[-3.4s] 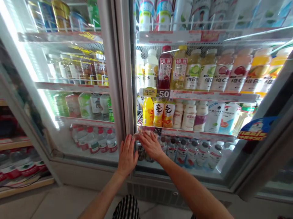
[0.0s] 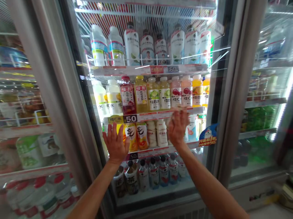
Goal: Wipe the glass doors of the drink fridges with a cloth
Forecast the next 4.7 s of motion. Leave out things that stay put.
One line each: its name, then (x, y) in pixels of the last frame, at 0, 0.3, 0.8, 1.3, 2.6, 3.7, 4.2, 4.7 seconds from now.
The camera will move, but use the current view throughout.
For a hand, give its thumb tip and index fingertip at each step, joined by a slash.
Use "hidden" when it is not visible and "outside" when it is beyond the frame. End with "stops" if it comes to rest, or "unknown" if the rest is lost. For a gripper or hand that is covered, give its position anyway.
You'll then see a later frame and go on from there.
small beige cloth: (179, 117) (162, 115) (124, 105) (142, 114) (120, 109) (132, 113) (106, 95) (151, 119)
left hand: (131, 137)/(126, 126) (170, 131)/(166, 116) (139, 114)/(134, 102) (141, 121)/(141, 109) (126, 118)/(123, 106) (136, 121)/(136, 109) (129, 111)/(127, 99) (148, 123)/(153, 113)
right hand: (175, 122)/(181, 111) (172, 129)/(176, 113) (181, 118)/(185, 106) (175, 116)/(181, 103) (171, 113)/(175, 100) stops

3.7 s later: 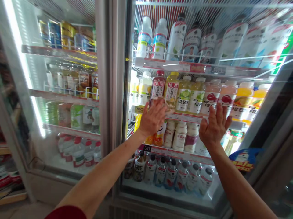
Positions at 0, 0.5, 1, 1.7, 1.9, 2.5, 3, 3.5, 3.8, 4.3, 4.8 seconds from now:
small beige cloth: (162, 107) (144, 85) (179, 118) (222, 128) (231, 96) (266, 144) (266, 80) (239, 90) (205, 72) (162, 84) (142, 91)
left hand: (163, 116)/(167, 104) (160, 105)/(161, 92) (174, 122)/(183, 113) (219, 126)/(231, 120) (234, 121)/(245, 113) (268, 147)/(276, 145) (266, 103)/(278, 94) (234, 91)/(247, 83) (204, 87)/(214, 75) (159, 89)/(166, 77) (146, 112)/(152, 103)
right hand: (203, 120)/(212, 107) (203, 120)/(212, 107) (203, 121)/(211, 108) (243, 134)/(257, 122) (259, 138)/(277, 126) outside (291, 136)/outside (259, 119)/(279, 102) (233, 104)/(250, 85) (199, 99)/(207, 81) (183, 108)/(186, 91)

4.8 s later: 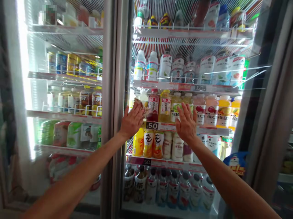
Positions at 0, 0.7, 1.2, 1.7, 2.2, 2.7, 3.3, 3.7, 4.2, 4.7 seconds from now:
small beige cloth: (140, 108) (151, 130) (168, 156) (186, 143) (209, 158) (221, 157) (204, 160) (168, 153) (137, 139) (128, 125)
left hand: (144, 126)/(149, 118) (152, 146)/(158, 141) (169, 157)/(177, 154) (186, 160)/(195, 155) (209, 163)/(218, 160) (223, 166)/(232, 162) (202, 165)/(212, 163) (166, 156)/(175, 153) (140, 152)/(144, 145) (134, 137)/(130, 127)
right hand: (175, 121)/(176, 108) (177, 145)/(175, 133) (190, 153)/(191, 142) (211, 161)/(213, 149) (234, 170)/(237, 156) (245, 170)/(251, 157) (230, 165)/(234, 152) (205, 161)/(207, 148) (182, 155)/(183, 143) unknown

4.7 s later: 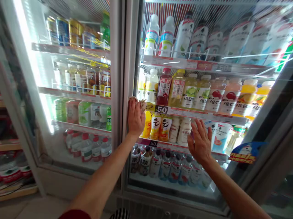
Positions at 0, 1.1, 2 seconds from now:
small beige cloth: (138, 105) (154, 83) (177, 87)
left hand: (143, 118)/(140, 107) (162, 98)/(164, 85) (173, 94)/(180, 83)

